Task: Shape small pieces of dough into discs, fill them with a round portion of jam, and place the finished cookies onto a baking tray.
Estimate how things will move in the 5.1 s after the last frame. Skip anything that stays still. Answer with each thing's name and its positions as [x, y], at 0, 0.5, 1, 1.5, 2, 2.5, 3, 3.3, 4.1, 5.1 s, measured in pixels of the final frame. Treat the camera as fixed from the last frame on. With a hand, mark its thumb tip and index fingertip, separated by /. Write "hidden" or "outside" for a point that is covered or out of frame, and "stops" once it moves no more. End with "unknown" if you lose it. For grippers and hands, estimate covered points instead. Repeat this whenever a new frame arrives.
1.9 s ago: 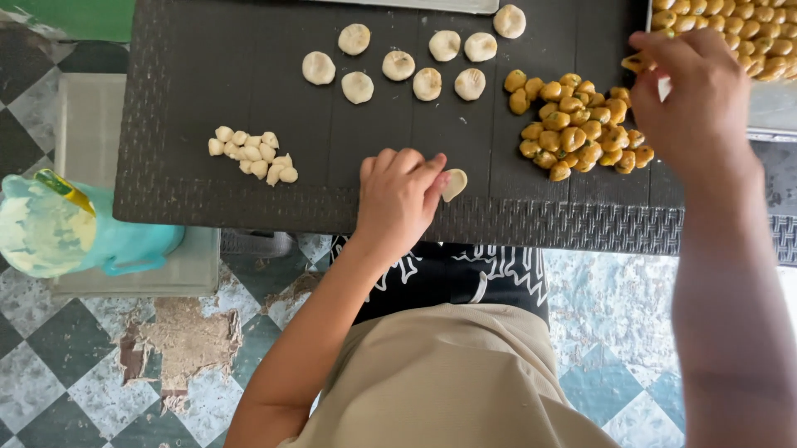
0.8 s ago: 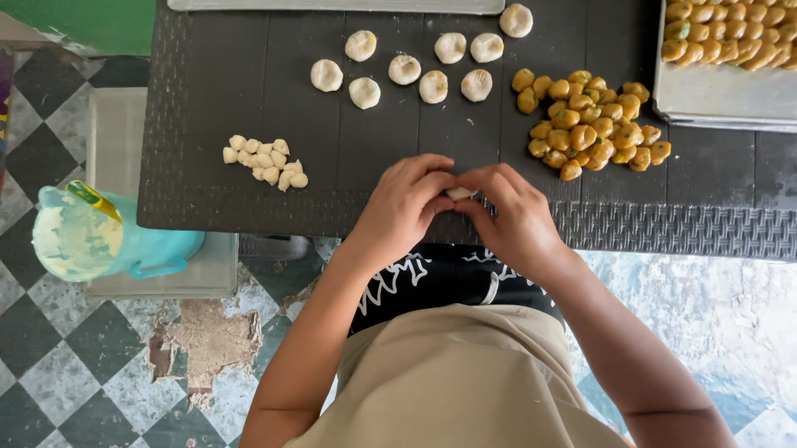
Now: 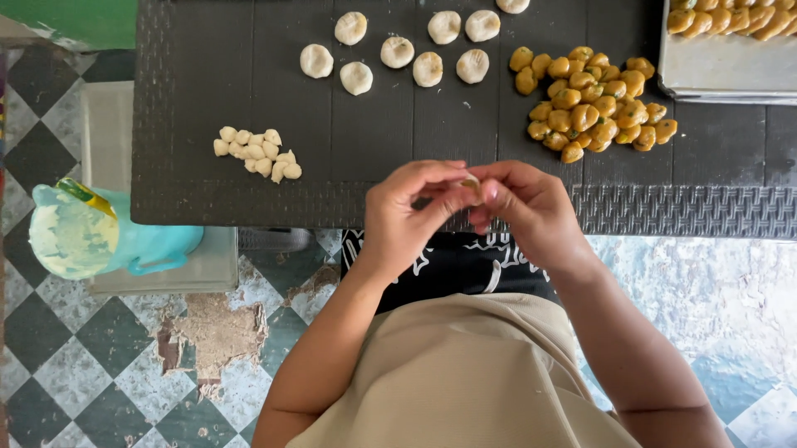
white dough piece: [467, 183] [458, 176] [454, 178] [457, 181] [464, 187] [556, 2] stops
white dough piece: hidden hidden hidden hidden hidden [357, 173] [457, 161] [453, 163] [443, 167] [449, 167]
left hand: [476, 195]/[467, 170] [455, 176]/[452, 174] [427, 168]/[436, 141] [380, 172]/[396, 157] [294, 173]/[295, 164] [360, 185]/[345, 158] [414, 165]/[424, 147] [453, 188]/[450, 155] [447, 193]/[444, 185] [447, 184]/[442, 162]
right hand: [478, 187]/[468, 178] [461, 177]/[464, 146] [447, 181]/[455, 142] [450, 193]/[450, 149] [450, 195]/[455, 178] [514, 45]/[525, 46] [459, 167]/[446, 150] [446, 188]/[448, 174] [520, 78]/[525, 56] [447, 179]/[452, 150]

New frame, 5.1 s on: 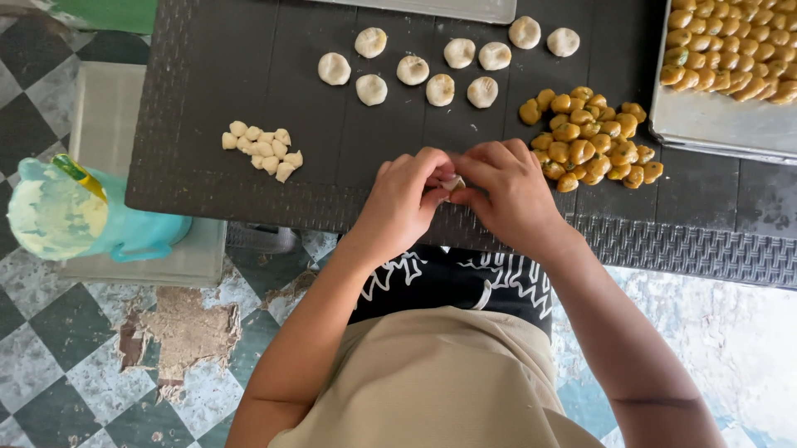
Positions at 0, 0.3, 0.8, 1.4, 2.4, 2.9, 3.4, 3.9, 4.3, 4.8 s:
white dough piece: [452, 182] [454, 194] [478, 203] hidden [456, 195] [454, 184] [563, 31] [535, 55] stops
white dough piece: hidden hidden hidden hidden hidden hidden hidden [467, 212] [478, 177] [474, 183]
white dough piece: hidden hidden hidden hidden hidden hidden hidden [434, 209] [411, 184] [383, 152]
left hand: [448, 197]/[447, 176] [451, 193]/[457, 188] [460, 215]/[458, 183] [456, 196]/[448, 184] [415, 176]/[431, 159] [323, 167]/[328, 156] [290, 158]/[296, 154] [438, 197]/[443, 187] [410, 154]/[412, 133] [480, 226]/[476, 179]
right hand: [449, 192]/[456, 166] [440, 203]/[452, 169] [476, 208]/[479, 187] [453, 187]/[455, 174] [445, 199]/[454, 158] [442, 187]/[447, 162] [559, 48]/[559, 55] [468, 218]/[473, 201] [471, 176]/[479, 162] [470, 206]/[482, 175]

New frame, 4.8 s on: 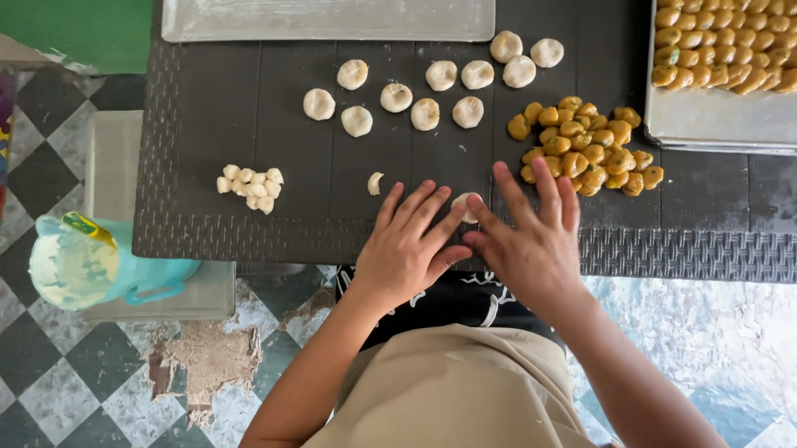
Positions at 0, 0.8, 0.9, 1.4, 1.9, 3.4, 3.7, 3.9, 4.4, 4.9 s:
white dough piece: [466, 208] [468, 209] [465, 214] [466, 212] [482, 233] hidden [430, 216] [433, 216] [437, 217] [436, 226]
round orange jam portion: hidden [482, 196] [474, 208] [468, 216] hidden hidden hidden hidden hidden hidden
left hand: [476, 251]/[467, 204] [461, 203]/[460, 190] [463, 205]/[459, 203] [467, 224]/[468, 187] [479, 238]/[478, 220] [442, 214]/[441, 202] [431, 214]/[430, 190] [433, 219]/[432, 193] [425, 218]/[435, 203] [415, 218]/[427, 194]
right hand: [464, 231]/[474, 199] [476, 205]/[478, 188] [471, 214]/[473, 201] [465, 221]/[469, 196] [478, 245]/[485, 215] [444, 214]/[447, 206] [445, 223]/[457, 207] [443, 222]/[444, 213] [439, 225]/[454, 208] [438, 221]/[447, 191]

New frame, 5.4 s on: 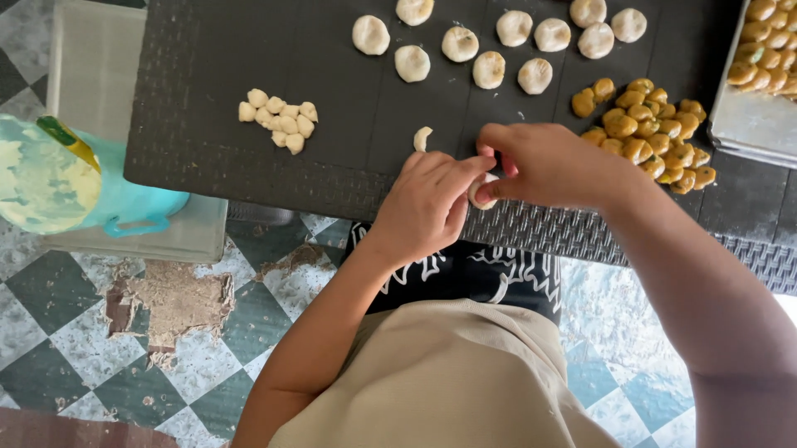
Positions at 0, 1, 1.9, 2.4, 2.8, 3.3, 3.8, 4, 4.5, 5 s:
white dough piece: [481, 193] [489, 190] outside outside outside outside outside outside outside hidden
white dough piece: [421, 138] [421, 138] [441, 142] [522, 214] [511, 196] [499, 177] stops
green-flecked orange jam portion: hidden hidden hidden hidden hidden hidden hidden [607, 91] [560, 99] [560, 99]
round orange jam portion: hidden hidden hidden hidden hidden hidden hidden hidden [622, 127] [532, 185]
left hand: [462, 187]/[492, 166] [474, 193]/[477, 179] [435, 152]/[447, 130] [519, 215]/[532, 192] [476, 167]/[488, 144] [503, 204]/[494, 162] [495, 212]/[485, 190] [491, 211]/[485, 191] [492, 171]/[490, 178] [497, 172]/[490, 174]
right hand: [480, 201]/[481, 158] [506, 208]/[506, 163] outside [532, 203]/[514, 208] [507, 178]/[510, 166] [490, 208]/[506, 170] [598, 108]/[595, 81] [608, 103]/[609, 84] [625, 136]/[633, 115] [516, 199]/[520, 169]

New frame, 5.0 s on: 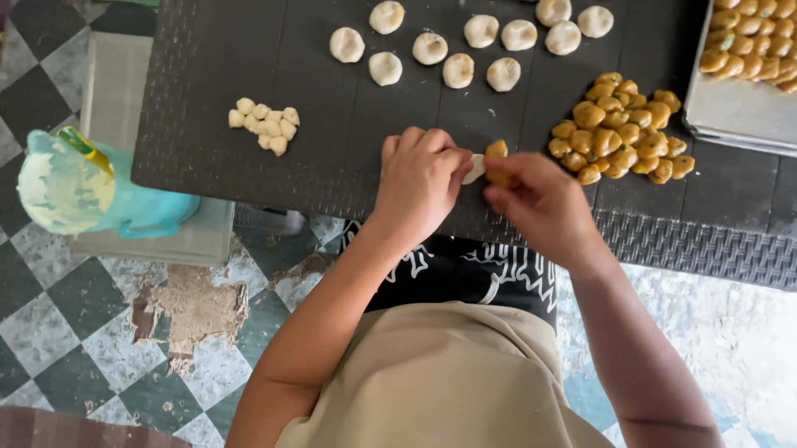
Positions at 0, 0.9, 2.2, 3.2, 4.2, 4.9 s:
white dough piece: [473, 168] [474, 169] [473, 185] hidden [459, 183] [464, 187]
round orange jam portion: [501, 177] hidden [476, 191] hidden hidden hidden
left hand: [469, 167]/[462, 169] [472, 168]/[462, 159] [465, 191]/[469, 172] [464, 180]/[458, 181] [435, 173]/[458, 145] [297, 126]/[294, 118]
right hand: [486, 192]/[488, 162] [528, 181]/[520, 209] [463, 209]/[475, 165] [471, 175]/[469, 156] [465, 182]/[471, 150] [463, 196]/[458, 174]

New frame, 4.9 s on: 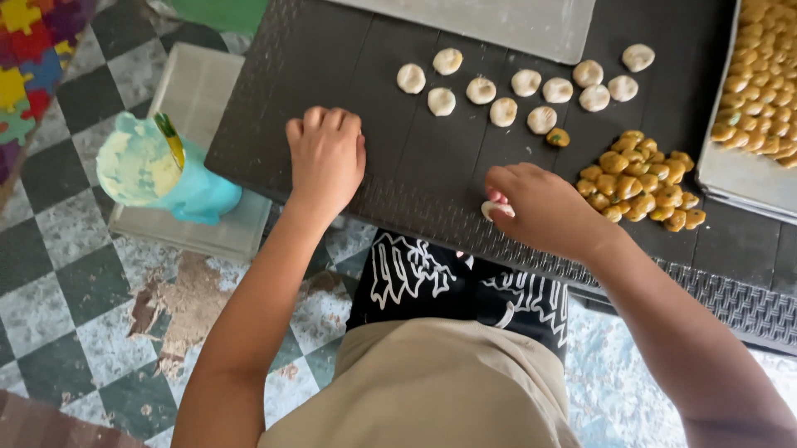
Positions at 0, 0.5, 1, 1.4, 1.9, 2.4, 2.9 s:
white dough piece: [497, 210] [468, 118] stops
white dough piece: hidden [445, 169] [503, 182] [499, 195] [502, 193] [505, 192] [497, 197]
green-flecked orange jam portion: [558, 138] [558, 138] [558, 138] [558, 138] [551, 135] [502, 201] hidden
left hand: [356, 138]/[355, 131] [449, 175]/[458, 152] [496, 190]/[502, 163] [503, 229]/[499, 183] [494, 194]/[495, 187] [498, 187]/[494, 186] [490, 209]/[490, 193]
right hand: [496, 218]/[493, 198] [449, 172]/[457, 156] [503, 183]/[504, 171] [497, 220]/[506, 190] [549, 148]/[554, 112] [498, 210]/[505, 200] [490, 202]/[501, 192]

